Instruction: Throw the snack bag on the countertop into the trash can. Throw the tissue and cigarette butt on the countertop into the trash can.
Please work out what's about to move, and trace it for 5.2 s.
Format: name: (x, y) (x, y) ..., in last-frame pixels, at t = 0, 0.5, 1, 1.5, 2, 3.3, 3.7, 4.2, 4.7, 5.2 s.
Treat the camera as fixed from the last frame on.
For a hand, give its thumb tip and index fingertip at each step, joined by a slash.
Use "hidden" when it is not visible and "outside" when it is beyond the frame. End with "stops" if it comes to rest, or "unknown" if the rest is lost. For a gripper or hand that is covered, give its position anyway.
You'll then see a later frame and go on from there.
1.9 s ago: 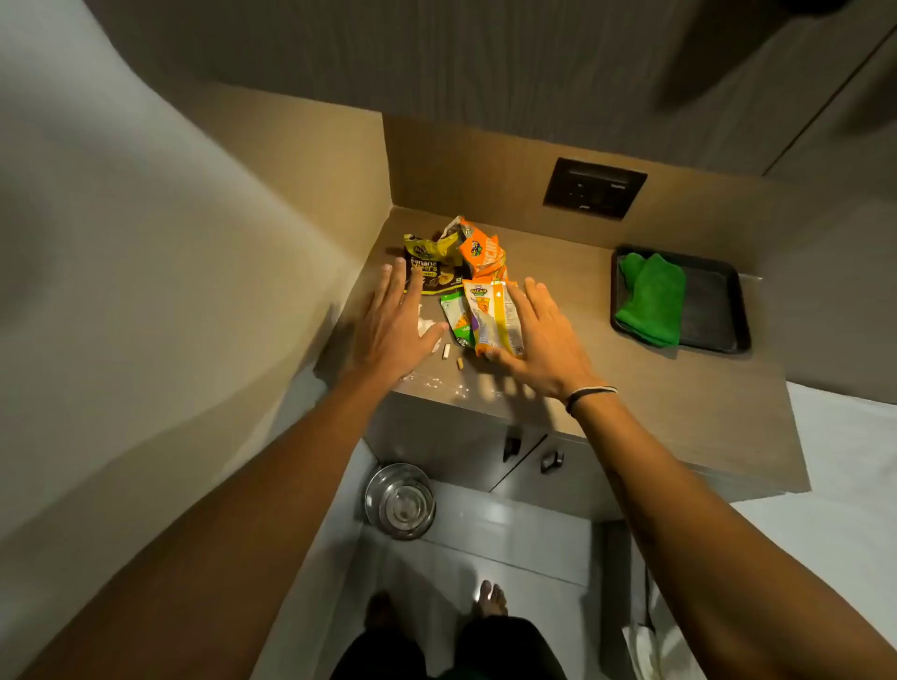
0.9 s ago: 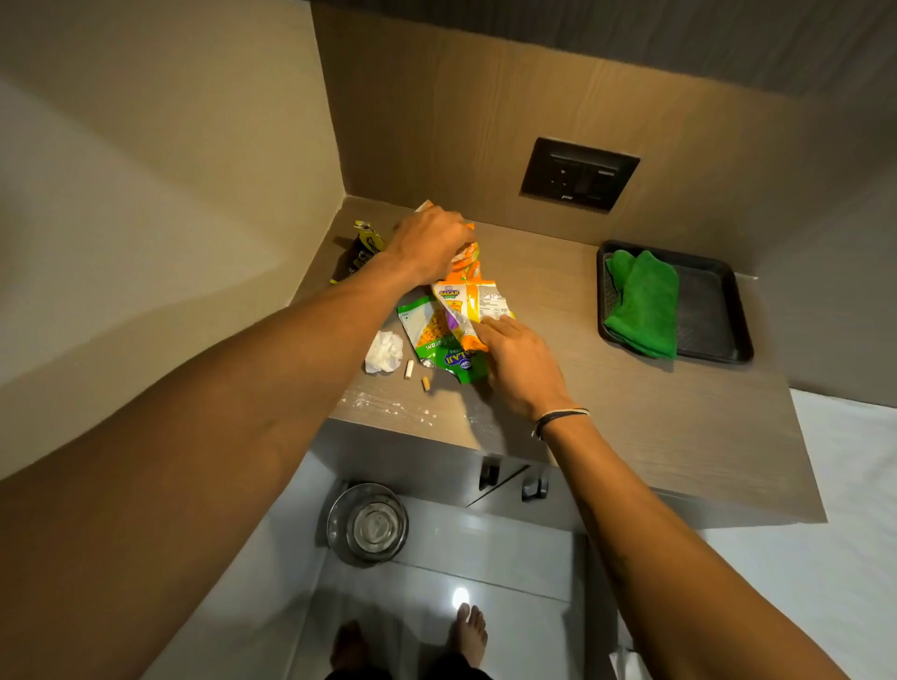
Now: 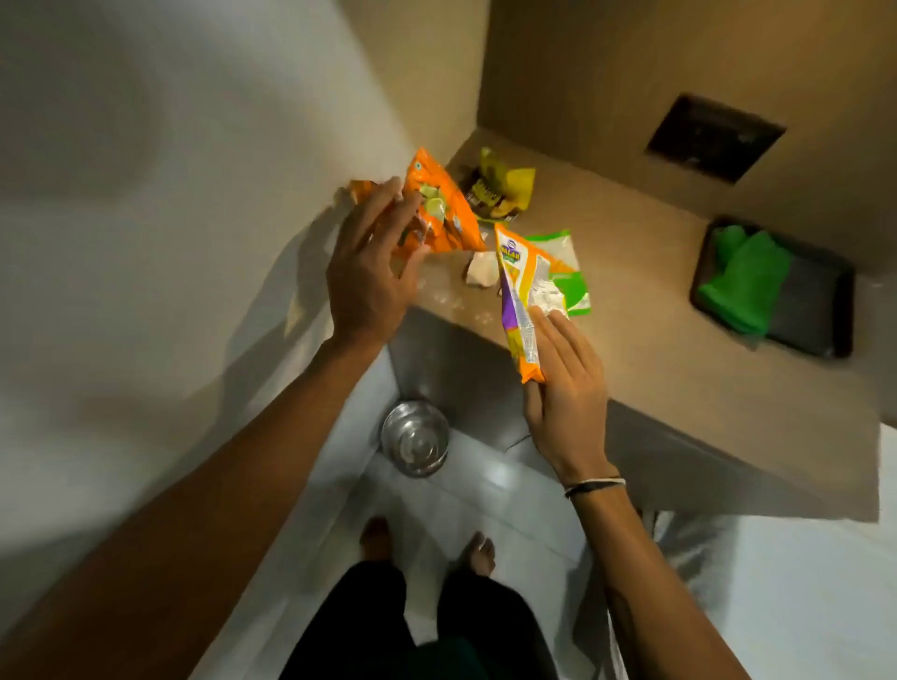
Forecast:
orange snack bag: (432, 210) (387, 425) (415, 446) stops
white and yellow snack bag: (527, 294) (424, 411) (420, 423) hidden hidden hidden hidden hidden hidden hidden
yellow and black snack bag: (498, 188) (498, 188) (498, 188) (498, 188) (498, 188) hidden (392, 417) (416, 421) hidden hidden
green snack bag: (563, 273) (563, 273) (563, 273) (563, 273) (563, 273) hidden (424, 438) (424, 426) hidden hidden
small crumpled tissue: (476, 237) (476, 237) (476, 237) (476, 237) (476, 237) (476, 237) (476, 237) (476, 237) (476, 237) (434, 325)
left hand: (414, 250)/(401, 209) (377, 446)/(377, 422) (409, 458)/(408, 433) (411, 452)/(395, 418) (471, 312)/(464, 267) unknown
right hand: (521, 360)/(525, 326) (436, 450)/(432, 424) (418, 441)/(418, 425) (429, 445)/(429, 413) (503, 317)/(517, 290) unknown

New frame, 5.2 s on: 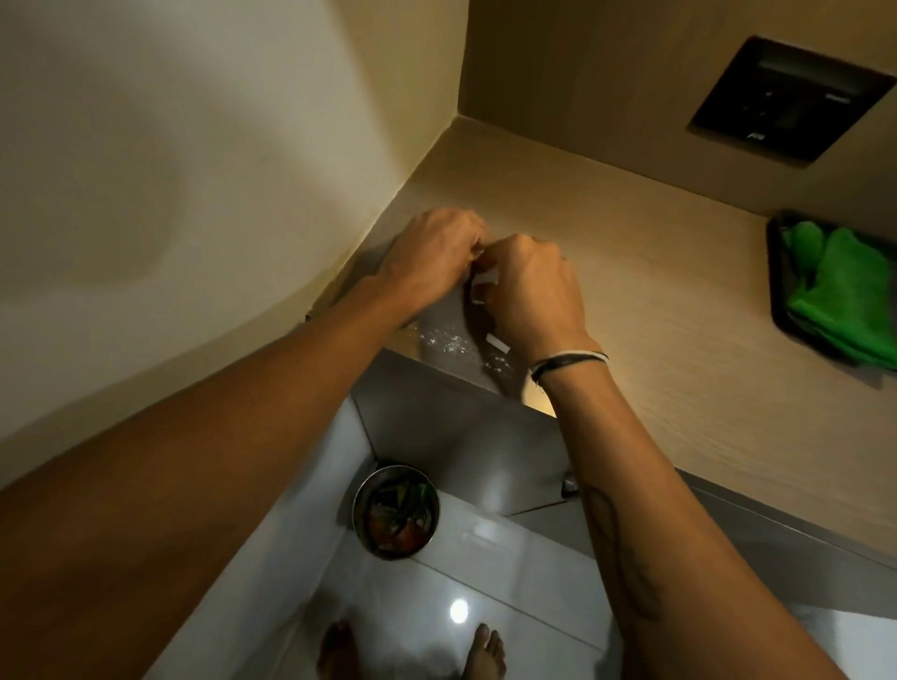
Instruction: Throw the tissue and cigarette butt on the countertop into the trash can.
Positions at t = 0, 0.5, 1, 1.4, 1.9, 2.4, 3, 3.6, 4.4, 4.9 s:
small crumpled tissue: (415, 382) (362, 511) (376, 516) hidden hidden hidden hidden hidden hidden hidden
large crumpled tissue: (485, 282) (406, 521) (419, 511) hidden hidden hidden hidden hidden hidden hidden
white cigarette butt: (498, 344) (498, 344) (498, 344) (498, 344) (502, 335) (483, 327) (459, 316) (405, 392) hidden hidden
orange cigarette butt: (543, 339) (543, 339) (543, 339) (543, 339) (549, 336) (537, 332) (523, 328) (435, 443) hidden hidden
left hand: (464, 255)/(475, 254) (360, 508)/(359, 498) (384, 512)/(376, 494) (412, 498)/(402, 463) (507, 340)/(519, 313) (498, 340)/(494, 289) (456, 324)/(461, 299) (381, 418)/(384, 413) (362, 551)/(370, 531) (450, 503)/(433, 448)
right hand: (488, 275)/(489, 268) (405, 536)/(402, 523) (421, 521)/(420, 494) (448, 475)/(451, 447) (556, 335)/(549, 312) (549, 325)/(544, 320) (536, 320)/(536, 312) (430, 467)/(429, 459) (443, 528)/(439, 519) (504, 475)/(504, 443)

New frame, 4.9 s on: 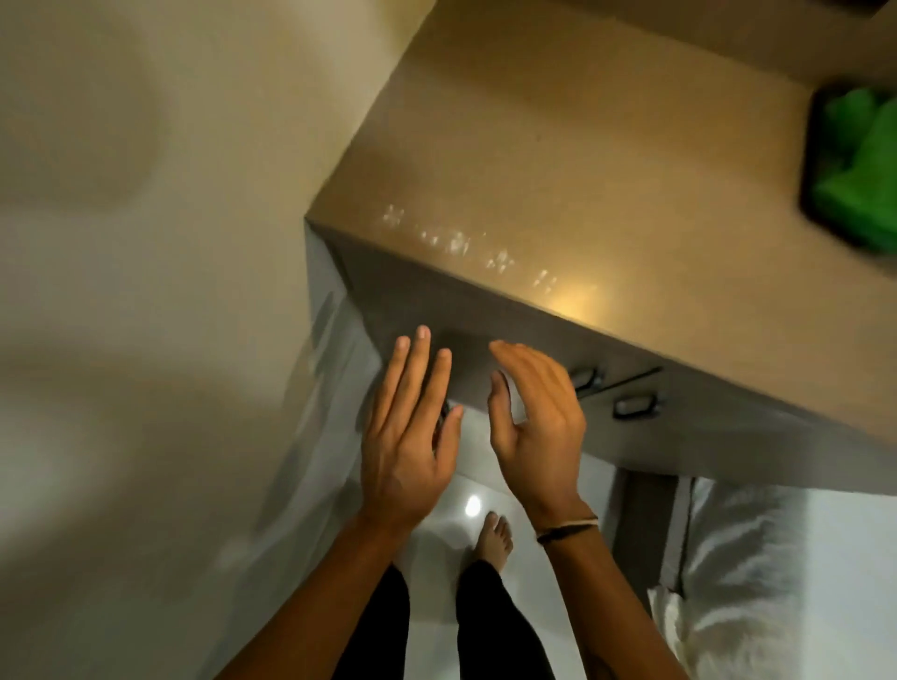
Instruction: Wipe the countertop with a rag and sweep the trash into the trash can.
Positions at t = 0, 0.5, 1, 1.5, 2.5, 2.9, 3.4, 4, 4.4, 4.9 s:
orange snack bag: (415, 443) (415, 443) (415, 443) (415, 443) (415, 443) (415, 443) (382, 511) (393, 448) (393, 452) (382, 445)
green rag: (859, 165) (859, 165) (859, 165) (896, 134) (439, 430) (438, 427) (426, 454) (719, 239) (617, 251) (440, 366)
metal mesh trash can: (417, 423) (417, 423) (417, 423) (417, 423) (417, 423) (411, 419) (383, 467) (415, 393) (414, 394) (402, 400)
left hand: (453, 401)/(435, 351) (599, 250)/(566, 166) (764, 194)/(746, 105) (711, 206)/(687, 126) (402, 455)/(372, 429) (386, 434)/(371, 426) (333, 499)/(318, 475) (322, 400)/(317, 376) (312, 390)/(317, 368) (301, 386)/(321, 386)
right hand: (502, 373)/(502, 344) (630, 256)/(701, 183) (867, 125)/outside (844, 177)/(863, 120) (460, 466)/(443, 416) (459, 462)/(444, 420) (444, 490)/(438, 435) (728, 284)/(760, 201) (602, 284)/(627, 225) (493, 364)/(459, 311)

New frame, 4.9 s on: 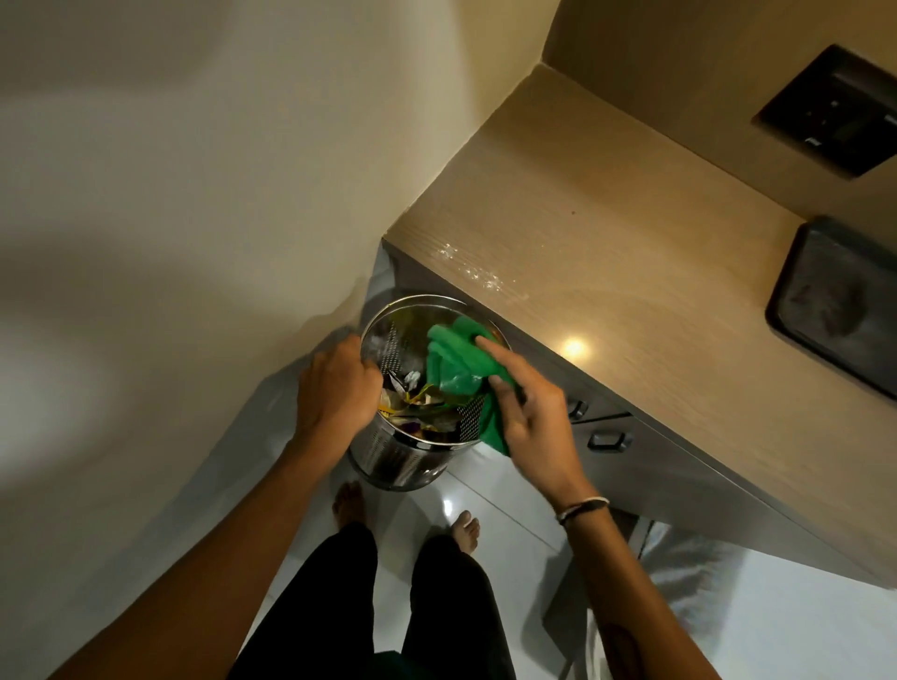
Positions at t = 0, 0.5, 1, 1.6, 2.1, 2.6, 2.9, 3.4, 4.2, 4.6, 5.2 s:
orange snack bag: (397, 421) (390, 413) (389, 412) hidden hidden (377, 402) (381, 405) (375, 399) (385, 451) (383, 474) (402, 451)
green rag: (467, 370) (615, 290) (587, 261) (495, 229) (399, 321) (531, 274) (628, 224) (493, 220) (407, 403) (440, 415) (438, 434)
metal mesh trash can: (426, 388) (424, 379) (423, 376) (417, 378) (404, 375) (417, 374) (419, 376) (416, 373) (412, 412) (398, 440) (404, 433)
left hand: (358, 360)/(370, 363) (350, 357)/(357, 361) (346, 350)/(356, 361) (339, 345)/(351, 360) (333, 341)/(349, 352) (340, 345)/(348, 359) (344, 348)/(351, 358) (336, 345)/(348, 358) (346, 408)/(357, 408) (357, 432)/(362, 424) (385, 438)/(378, 431)
right hand: (505, 378)/(489, 333) (610, 304)/(630, 267) (547, 266)/(586, 231) (455, 256)/(482, 203) (433, 340)/(389, 309) (554, 271)/(549, 237) (615, 228)/(647, 199) (477, 245)/(475, 210) (428, 427)/(410, 387) (446, 425)/(457, 394) (441, 431)/(442, 421)

